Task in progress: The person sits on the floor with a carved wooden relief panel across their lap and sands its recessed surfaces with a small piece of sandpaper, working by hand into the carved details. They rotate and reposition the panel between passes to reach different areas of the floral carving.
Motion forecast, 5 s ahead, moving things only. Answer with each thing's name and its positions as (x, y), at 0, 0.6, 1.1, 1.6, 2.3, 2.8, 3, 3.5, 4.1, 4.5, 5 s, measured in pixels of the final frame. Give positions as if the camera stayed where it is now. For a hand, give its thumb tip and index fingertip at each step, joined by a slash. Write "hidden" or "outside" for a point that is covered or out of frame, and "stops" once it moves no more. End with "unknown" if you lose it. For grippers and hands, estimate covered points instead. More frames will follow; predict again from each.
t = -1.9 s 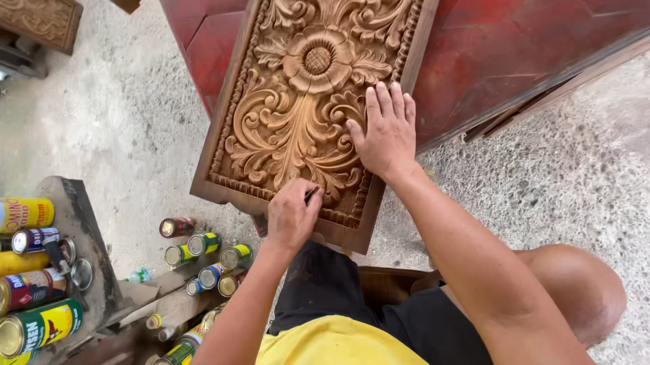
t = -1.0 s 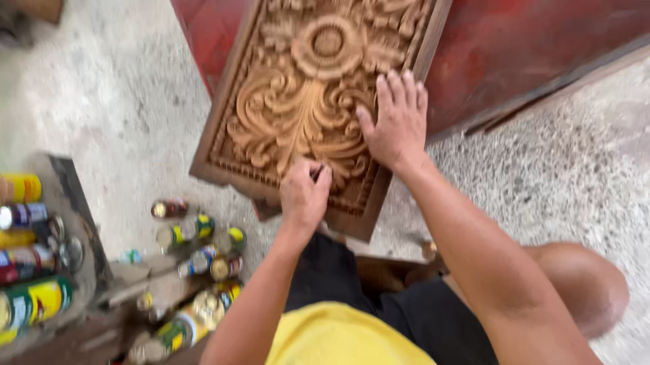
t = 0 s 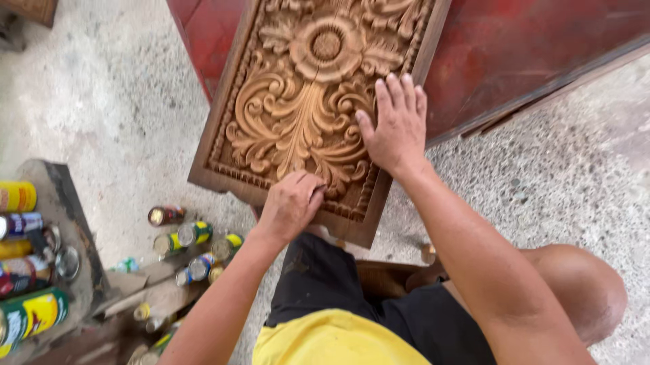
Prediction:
carved wooden relief panel: (323, 57) (320, 65) (310, 88) (320, 108) (320, 110) (318, 110) (317, 111) (321, 109) (319, 110) stops
small folded dark sandpaper piece: (320, 189) (309, 195) (191, 175) (263, 226) (264, 219) (260, 227) (261, 226) (267, 209) (263, 207) (249, 226) (275, 222)
left hand: (322, 189)/(320, 183) (308, 197)/(304, 192) (193, 151)/(195, 154) (271, 226)/(267, 222) (272, 216)/(266, 216) (273, 214)/(265, 214) (274, 215)/(270, 216) (276, 211)/(270, 211) (273, 208)/(268, 208) (260, 225)/(257, 219) (270, 228)/(267, 224)
right hand: (355, 109)/(380, 69) (351, 115)/(373, 78) (337, 169)/(361, 133) (319, 162)/(335, 137) (315, 162)/(328, 137) (316, 165)/(327, 139) (315, 165)/(328, 139) (319, 166)/(332, 138) (317, 166)/(330, 139) stops

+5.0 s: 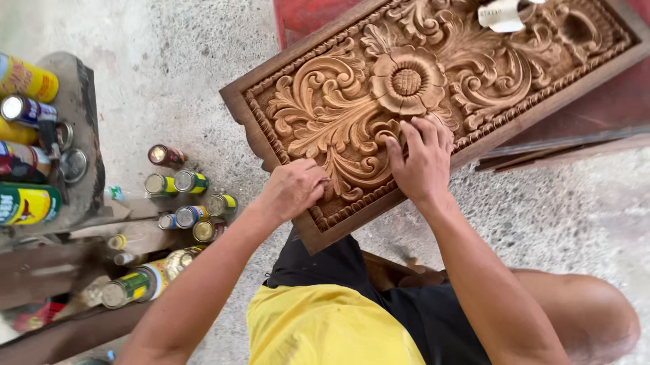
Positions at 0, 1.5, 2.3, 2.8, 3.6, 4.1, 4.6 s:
carved wooden relief panel: (403, 86) (383, 79) (390, 85) (383, 89) (379, 94) (379, 95) (384, 91)
small folded dark sandpaper piece: (325, 182) (313, 173) (336, 190) (324, 187) (341, 186) (337, 180) (321, 193)
left hand: (319, 186)/(317, 182) (229, 271)/(222, 258) (290, 212)/(260, 189) (304, 212)/(266, 177) stops
right hand: (388, 139)/(403, 120) (303, 177)/(321, 168) (319, 191)/(334, 191) (319, 187)/(334, 192) (323, 194)/(341, 195) (319, 188)/(337, 192) (310, 193)/(327, 185)

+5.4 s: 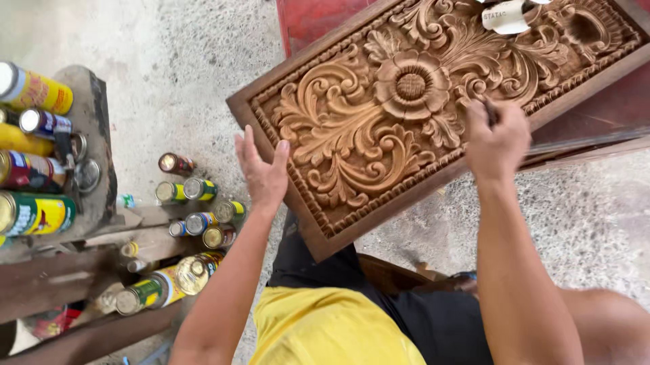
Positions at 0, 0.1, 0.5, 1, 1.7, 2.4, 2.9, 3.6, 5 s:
carved wooden relief panel: (407, 91) (409, 88) (416, 90) (429, 93) (428, 75) (425, 79) (430, 80) (428, 81) (424, 81)
small folded dark sandpaper piece: (490, 112) (500, 128) (483, 138) (502, 118) (504, 90) (387, 200) (401, 203) (400, 202) (401, 195)
left hand: (289, 137)/(247, 119) (300, 130)/(259, 109) (295, 142)/(269, 120) (311, 144)/(281, 125) (344, 160)/(312, 147) (397, 210)/(393, 201) (399, 206)/(397, 200) (400, 205)/(394, 200) (405, 202)/(396, 198)
right hand: (476, 105)/(479, 116) (488, 112)/(500, 117) (473, 121)/(481, 132) (482, 94)/(496, 100) (494, 70)/(497, 76) (454, 127)/(498, 100) (464, 116)/(502, 86) (467, 114)/(504, 84) (470, 111)/(507, 83)

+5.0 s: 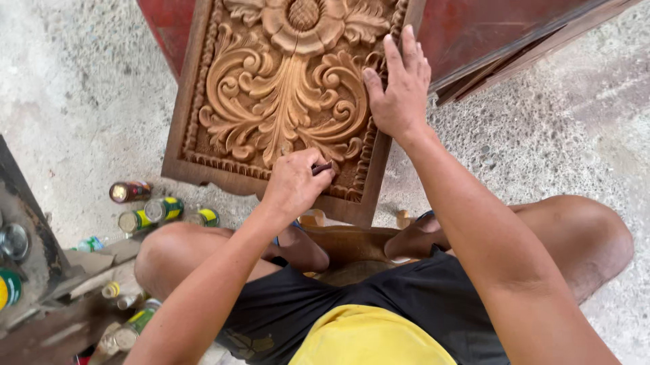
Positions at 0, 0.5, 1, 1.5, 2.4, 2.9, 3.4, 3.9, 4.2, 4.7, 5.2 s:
carved wooden relief panel: (299, 36) (303, 40) (315, 27) (320, 17) (270, 22) (290, 17) (305, 18) (300, 21) (301, 28) (301, 22) (301, 35)
small folded dark sandpaper piece: (322, 168) (327, 175) (323, 168) (321, 175) (213, 159) (276, 189) (273, 183) (275, 183) (273, 181) (272, 179) (272, 185)
left hand: (328, 175)/(319, 173) (328, 181)/(320, 174) (330, 167)/(320, 166) (326, 172)/(315, 175) (204, 136)/(210, 143) (290, 184)/(282, 185) (284, 176)/(276, 179) (281, 173)/(276, 179) (279, 171)/(274, 178) (281, 168)/(274, 176) (277, 185)/(268, 183)
right hand: (359, 57)/(387, 12) (358, 58)/(385, 15) (361, 57)/(388, 14) (364, 54)/(387, 13) (343, 70)/(360, 35) (315, 42)/(334, 14) (323, 58)/(332, 24) (327, 57)/(332, 25) (328, 62)/(332, 29) (329, 56)/(335, 22) (330, 57)/(336, 25)

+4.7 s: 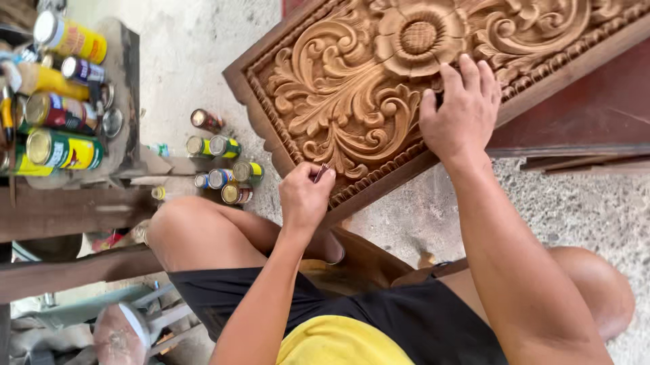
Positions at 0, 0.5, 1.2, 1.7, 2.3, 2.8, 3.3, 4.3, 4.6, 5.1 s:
carved wooden relief panel: (411, 46) (406, 58) (381, 44) (412, 37) (415, 41) (415, 46) stops
small folded dark sandpaper piece: (320, 173) (317, 179) (354, 176) (369, 171) (365, 177) (349, 177) (354, 177) (384, 169) (366, 179) (379, 161)
left hand: (332, 167)/(324, 171) (322, 181)/(315, 176) (342, 204)/(339, 171) (309, 111)/(287, 47) (310, 112)/(293, 58) (308, 107)/(292, 56) (304, 117)/(292, 61) (294, 133)/(287, 69) (293, 133)/(285, 68) (292, 130)/(282, 63)
right hand: (427, 84)/(449, 54) (427, 85)/(448, 57) (360, 191)/(343, 184) (354, 174)/(365, 179) (349, 180)/(369, 185) (341, 173)/(364, 178) (349, 181)/(366, 181) (371, 175)/(385, 170) (361, 185)/(377, 179) (362, 172)/(375, 166)

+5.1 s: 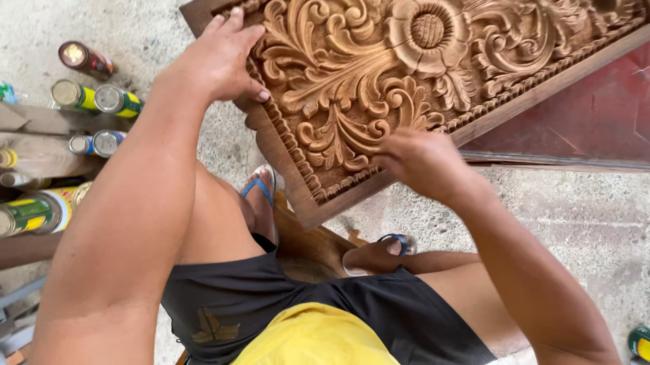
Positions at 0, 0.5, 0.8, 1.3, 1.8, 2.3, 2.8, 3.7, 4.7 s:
small folded dark sandpaper piece: (380, 154) (355, 160) (361, 162) (354, 164) (355, 161) (383, 157) (349, 160) (326, 162) (338, 167)
left hand: (270, 103)/(265, 17) (270, 106)/(268, 20) (272, 101)/(265, 18) (291, 83)/(263, 40) (296, 76)/(266, 54) (307, 200)/(263, 158) (315, 207)/(274, 162) (331, 168)/(326, 157) (354, 164)/(343, 163)
right hand: (362, 164)/(373, 158) (348, 166)/(361, 167) (347, 164)/(363, 170) (347, 168)/(361, 165) (357, 167)/(366, 160) (363, 165)/(370, 160) (352, 167)/(369, 161) (443, 110)/(487, 93) (427, 101)/(465, 84)

